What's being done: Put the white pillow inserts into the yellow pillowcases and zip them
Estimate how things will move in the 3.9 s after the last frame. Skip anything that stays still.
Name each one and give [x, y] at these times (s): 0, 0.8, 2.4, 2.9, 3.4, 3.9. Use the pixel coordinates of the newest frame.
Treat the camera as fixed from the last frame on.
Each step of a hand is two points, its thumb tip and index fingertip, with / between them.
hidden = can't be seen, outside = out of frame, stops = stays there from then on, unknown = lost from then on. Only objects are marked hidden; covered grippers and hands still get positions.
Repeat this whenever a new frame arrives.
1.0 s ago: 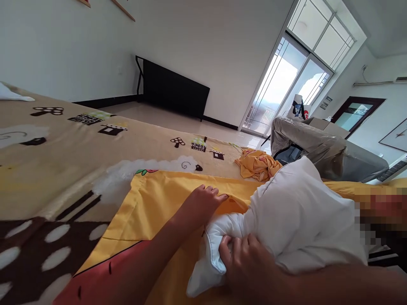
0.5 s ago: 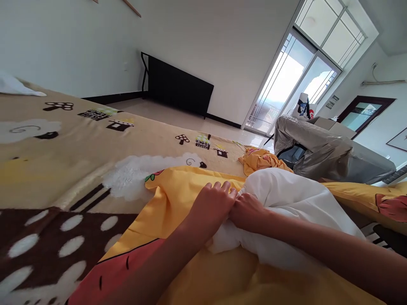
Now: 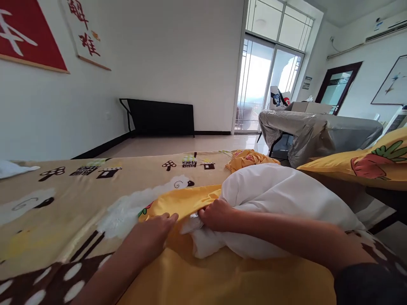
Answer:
white pillow insert: [277, 203] [284, 212] [288, 235] [290, 245] [322, 273] [308, 246]
yellow pillowcase with carrot print: [173, 257] [202, 268] [207, 275] [201, 298] [197, 295] hidden
right hand: [206, 216]/[207, 217] [193, 225]/[192, 219] [229, 197]/[224, 193] [258, 191]/[250, 176] [288, 256]/[272, 217] [270, 202]/[265, 198]

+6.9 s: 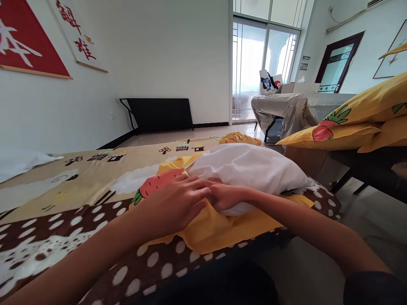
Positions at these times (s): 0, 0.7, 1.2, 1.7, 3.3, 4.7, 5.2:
white pillow insert: [248, 171] [241, 173] [234, 174] [240, 174] [234, 178] stops
yellow pillowcase with carrot print: [194, 208] [188, 209] [174, 185] [173, 200] [173, 213] [172, 212] [171, 209]
left hand: [204, 203]/[204, 204] [174, 210]/[175, 204] [140, 176]/[137, 161] [141, 199]/[134, 203] [140, 241]/[126, 264] [151, 272]/[153, 269] [151, 235]/[140, 248]

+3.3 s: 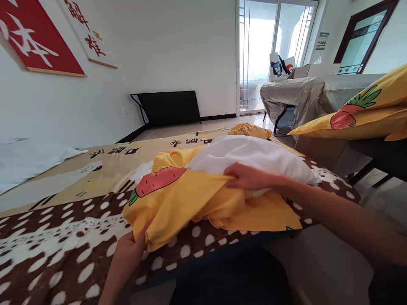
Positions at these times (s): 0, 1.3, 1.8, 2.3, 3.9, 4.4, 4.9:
yellow pillowcase with carrot print: [188, 199] [186, 198] [186, 196] [183, 196] [185, 198] [175, 197] [183, 202]
left hand: [160, 223]/[149, 242] [171, 250]/[172, 248] [169, 219]/[160, 229] [158, 212]/[159, 220] unknown
right hand: [228, 190]/[233, 190] [182, 231]/[183, 226] [187, 221]/[186, 218] [179, 219]/[186, 219] [174, 214]/[179, 220] [172, 226]/[180, 225] [169, 212]/[180, 215]

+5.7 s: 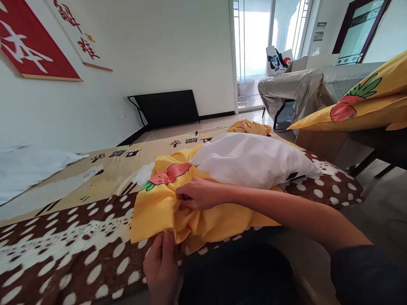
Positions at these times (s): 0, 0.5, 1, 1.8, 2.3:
yellow pillowcase with carrot print: [188, 203] [184, 203] [185, 203] [174, 180] [174, 198]
left hand: [171, 231]/[176, 238] [163, 228]/[161, 222] [174, 225]/[171, 218] [119, 153]/[121, 143] [166, 230]/[160, 225]
right hand: [181, 209]/[187, 205] [182, 215]/[186, 213] [184, 221]/[184, 220] [207, 192]/[189, 174] [197, 191]/[196, 193]

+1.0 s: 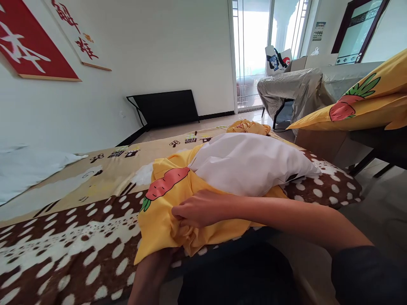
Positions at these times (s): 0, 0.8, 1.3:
yellow pillowcase with carrot print: [184, 203] [173, 181] [173, 198]
left hand: [173, 226]/[170, 219] [118, 154]/[119, 144] [165, 230]/[160, 226]
right hand: [184, 222]/[184, 220] [206, 192]/[189, 175] [197, 192]/[196, 193]

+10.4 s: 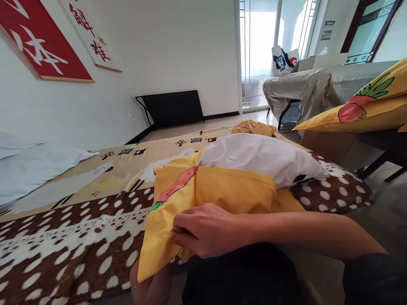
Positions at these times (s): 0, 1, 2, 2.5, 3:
left hand: [171, 246]/[168, 246] [176, 242]/[172, 236] [164, 240]/[164, 232] [167, 237]/[165, 229] [143, 238]/[170, 231]
right hand: [171, 242]/[182, 243] [174, 242]/[180, 236] [174, 238]/[184, 236] [175, 242]/[181, 246] [170, 244]/[185, 231]

